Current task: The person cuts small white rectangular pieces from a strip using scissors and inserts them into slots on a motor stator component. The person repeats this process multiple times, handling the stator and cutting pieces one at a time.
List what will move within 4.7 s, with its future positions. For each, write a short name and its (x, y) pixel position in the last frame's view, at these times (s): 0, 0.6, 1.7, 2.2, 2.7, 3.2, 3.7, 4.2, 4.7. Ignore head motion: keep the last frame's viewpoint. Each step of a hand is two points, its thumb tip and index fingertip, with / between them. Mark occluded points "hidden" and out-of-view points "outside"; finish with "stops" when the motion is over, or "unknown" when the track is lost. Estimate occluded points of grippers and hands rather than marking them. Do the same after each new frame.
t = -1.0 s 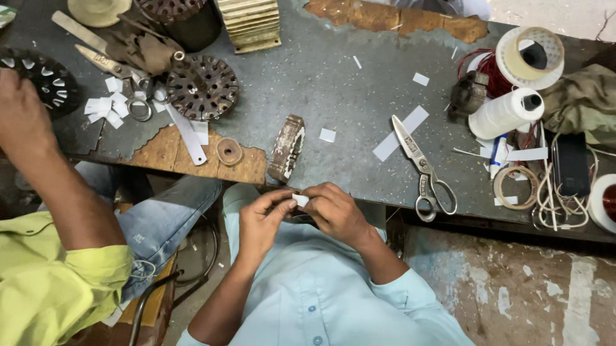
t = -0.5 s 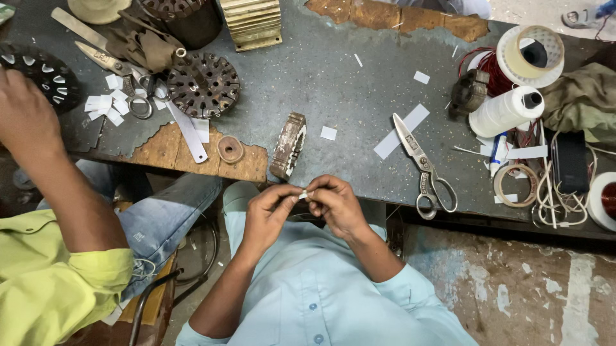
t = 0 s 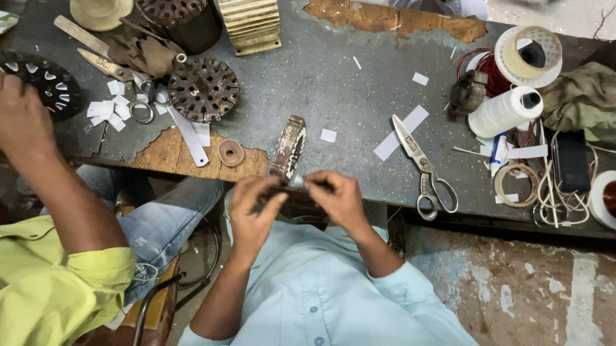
large metal scissors: (424, 167) (424, 167) (424, 167) (428, 180) (420, 208) (368, 182) (363, 190) (370, 237) (368, 229)
long white paper strip: (400, 133) (400, 133) (400, 133) (405, 128) (361, 174) (366, 187) (361, 193) (376, 171) (380, 173)
small white paper piece: (328, 136) (328, 136) (333, 204) (340, 205) (347, 207) (327, 199) (335, 205) (345, 185) (350, 186)
left hand: (283, 195)/(274, 179) (278, 175)/(269, 151) (323, 208)/(328, 193) (386, 175)/(389, 166) (339, 211)/(342, 204) (323, 199)/(323, 193) (332, 206)/(334, 204) (340, 189)/(338, 188) (347, 188)/(346, 187)
right hand: (306, 186)/(303, 181) (299, 171)/(301, 165) (347, 200)/(341, 196) (429, 218)/(435, 205) (394, 221)/(399, 223) (359, 194)/(367, 187) (357, 205)/(365, 197) (366, 259)/(365, 251) (358, 250)/(365, 251)

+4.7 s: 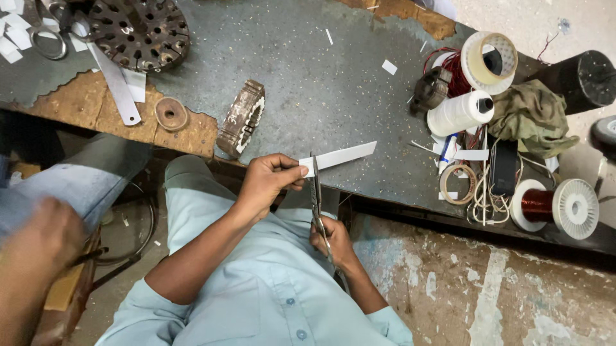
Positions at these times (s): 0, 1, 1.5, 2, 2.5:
large metal scissors: (319, 213) (371, 156) stops
long white paper strip: (338, 158) (365, 108) stops
small white paper piece: (306, 168) (297, 196) (277, 182) (259, 156) hidden
left hand: (303, 170)/(302, 169) (280, 195)/(293, 186) (265, 184)/(272, 175) (241, 166)/(234, 152) (233, 137)/(221, 105)
right hand: (306, 234)/(313, 235) (305, 192)/(302, 187) (288, 180)/(286, 173) (271, 158)/(269, 153) (261, 137)/(263, 129)

